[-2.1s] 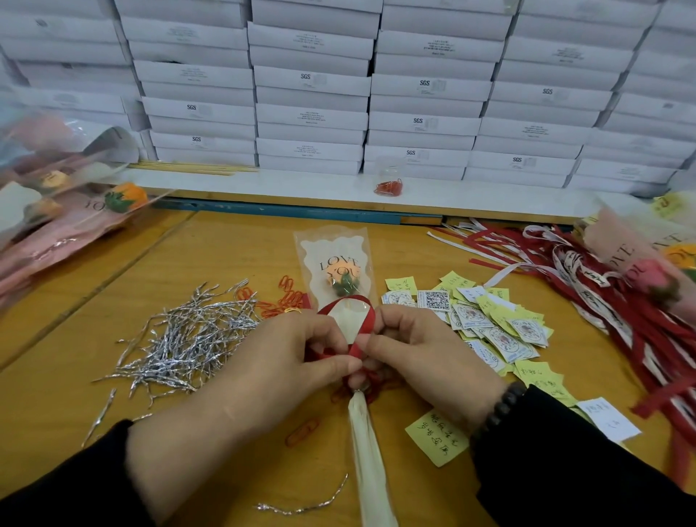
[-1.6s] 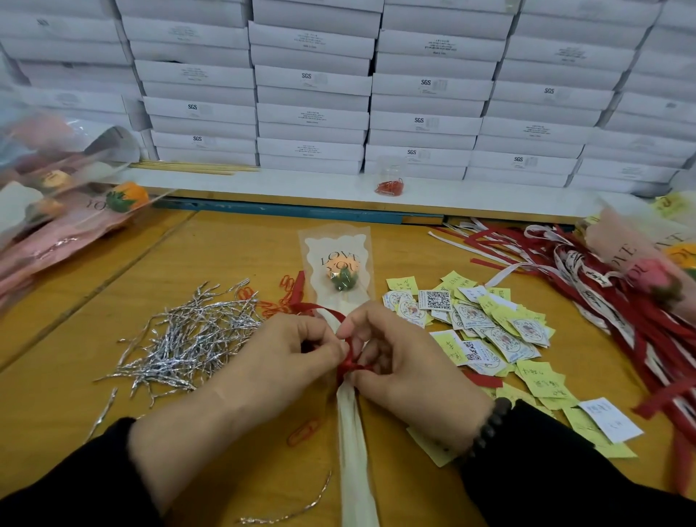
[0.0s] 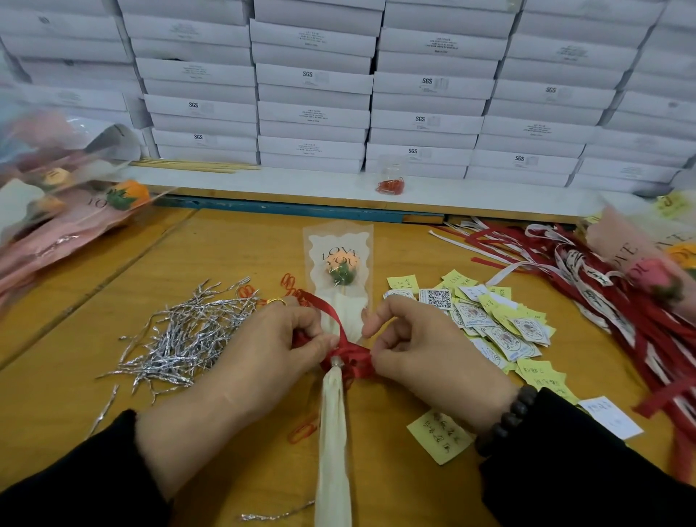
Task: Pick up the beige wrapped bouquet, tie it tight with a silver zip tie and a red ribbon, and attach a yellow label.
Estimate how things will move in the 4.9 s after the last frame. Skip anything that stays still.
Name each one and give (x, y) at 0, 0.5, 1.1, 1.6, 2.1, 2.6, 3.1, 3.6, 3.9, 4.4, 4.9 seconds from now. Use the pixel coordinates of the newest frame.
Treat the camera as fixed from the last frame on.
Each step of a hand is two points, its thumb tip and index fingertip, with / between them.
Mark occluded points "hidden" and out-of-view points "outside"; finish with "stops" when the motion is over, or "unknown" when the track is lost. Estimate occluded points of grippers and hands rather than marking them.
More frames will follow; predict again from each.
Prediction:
beige wrapped rose bouquet: (336, 369) (333, 369) (334, 366) (359, 368) (352, 369) (364, 344) (331, 356) (331, 363) (341, 363) (337, 362) (336, 368)
red ribbon: (347, 353) (347, 351) (346, 347) (360, 365) (353, 362) (358, 322) (334, 343) (331, 352) (341, 349) (334, 343) (344, 347)
left hand: (339, 335)/(320, 359) (339, 332)/(320, 354) (321, 321)/(298, 343) (316, 309)/(264, 325) (330, 342)/(321, 352) (331, 352)/(323, 362) (336, 310)/(340, 313) (348, 306)/(331, 349) (360, 339)/(349, 353) (351, 344)/(344, 352) (362, 349)/(352, 359)
right hand: (371, 355)/(360, 338) (369, 362)/(354, 342) (393, 364)/(411, 370) (411, 346)/(413, 342) (368, 353)/(366, 363) (380, 318)/(382, 328) (333, 352)/(345, 370) (376, 312)/(372, 340) (364, 338)/(332, 324) (350, 335)/(313, 323) (343, 346)/(336, 341)

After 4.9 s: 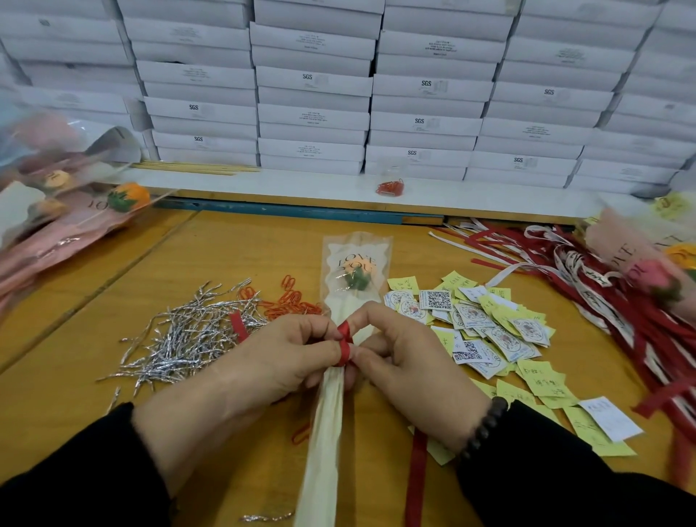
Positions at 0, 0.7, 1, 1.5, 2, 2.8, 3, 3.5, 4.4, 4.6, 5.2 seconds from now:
beige wrapped rose bouquet: (337, 369) (352, 358) (349, 357) (341, 352) (316, 341) (289, 387) (288, 386) (265, 370) (256, 444) (263, 450) (264, 455)
red ribbon: (345, 348) (352, 342) (351, 343) (342, 338) (322, 343) (182, 456) (179, 458) (151, 452) hidden hidden hidden
left hand: (363, 350)/(353, 361) (321, 333)/(315, 345) (310, 331)/(309, 339) (318, 319)/(318, 325) (332, 343)/(340, 278) (320, 296)/(321, 319) (320, 311)/(325, 312) (326, 332)/(326, 292) (311, 293)/(310, 294) (326, 304)/(320, 306) (326, 304)/(323, 308)
right hand: (344, 347)/(337, 342) (370, 347)/(372, 350) (374, 351)/(384, 362) (365, 357)/(381, 368) (372, 297)/(379, 323) (320, 356)/(322, 353) (336, 313)/(334, 333) (339, 316)/(349, 329) (382, 291)/(387, 311) (426, 319)/(432, 314) (402, 360)/(394, 339)

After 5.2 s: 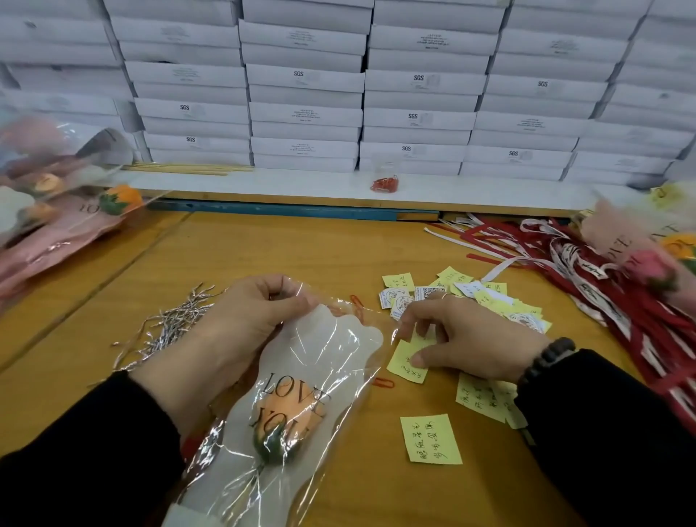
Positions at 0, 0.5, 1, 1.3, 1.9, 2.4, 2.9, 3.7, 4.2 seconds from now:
beige wrapped rose bouquet: (259, 456) (269, 457) (272, 454) (270, 454) (273, 458) (269, 457) (279, 461) (259, 450) (261, 453)
small yellow label: (408, 362) (397, 295) (347, 311) (335, 302) (342, 303) (333, 299) (327, 278) (297, 288) (300, 292)
left hand: (319, 302)/(316, 307) (326, 301)/(318, 305) (331, 299)/(329, 310) (327, 305)/(327, 305) (330, 295)/(337, 303) (324, 297)/(323, 303) (331, 312)/(332, 303) (298, 279)/(306, 287) (303, 282)/(312, 298)
right hand: (397, 358)/(389, 337) (393, 277)/(391, 277) (331, 294)/(318, 252) (334, 264)/(339, 257) (348, 274)/(337, 284) (319, 310)/(326, 312) (332, 266)/(333, 288) (380, 325)/(378, 324) (365, 372)/(375, 372)

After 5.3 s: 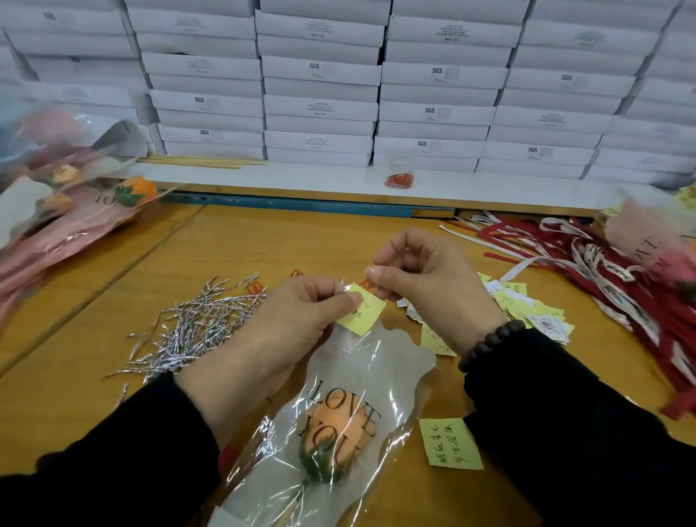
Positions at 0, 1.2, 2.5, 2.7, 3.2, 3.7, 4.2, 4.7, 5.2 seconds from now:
beige wrapped rose bouquet: (309, 469) (306, 471) (300, 465) (309, 435) (343, 402) (305, 365) (319, 344) (314, 330) (339, 301)
red ribbon: hidden hidden hidden hidden (229, 481) (288, 437) (332, 405) (331, 370) (348, 334)
small yellow label: (361, 310) (353, 310) (342, 300) (359, 267) (403, 239) (302, 202) (257, 182) (214, 179) (248, 135)
red paper clip: (367, 284) (359, 287) (344, 289) (359, 263) (408, 233) (304, 198) (256, 178) (212, 174) (245, 128)
left hand: (362, 297)/(373, 310) (353, 293)/(361, 307) (344, 287)/(353, 301) (345, 283)/(359, 303) (359, 385)/(395, 368) (320, 295)/(337, 300) (306, 266)/(314, 264) (285, 245)/(293, 238) (351, 295)/(355, 295)
right hand: (363, 271)/(371, 266) (359, 274)/(365, 285) (358, 313)/(363, 312) (377, 287)/(377, 283) (426, 251)/(426, 245) (403, 245)/(401, 266) (313, 341)/(347, 378) (313, 350)/(335, 357) (346, 315)/(355, 313)

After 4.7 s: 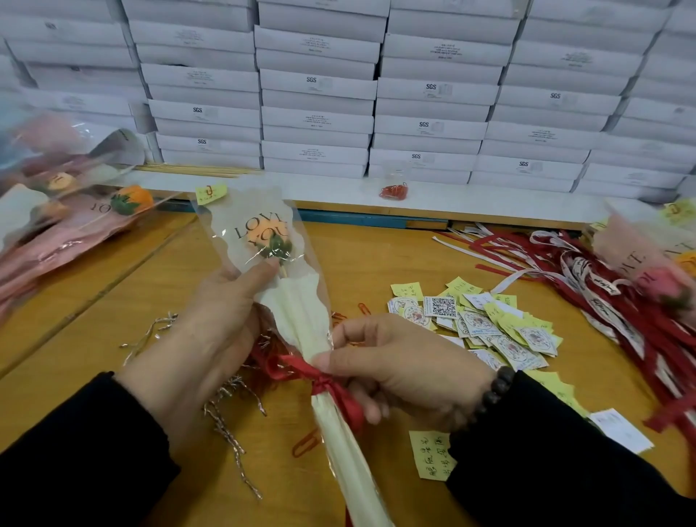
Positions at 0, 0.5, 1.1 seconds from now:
beige wrapped rose bouquet: (307, 342) (332, 313) (328, 300)
red ribbon: (323, 382) (340, 346) (337, 331)
small yellow label: (211, 193) (245, 151) (196, 161)
red paper clip: (209, 190) (241, 148) (194, 157)
left hand: (280, 257)/(288, 250) (343, 308)/(348, 307) (341, 290)/(342, 289)
right hand: (306, 362)/(327, 370) (338, 328)/(347, 326) (320, 331)/(340, 298)

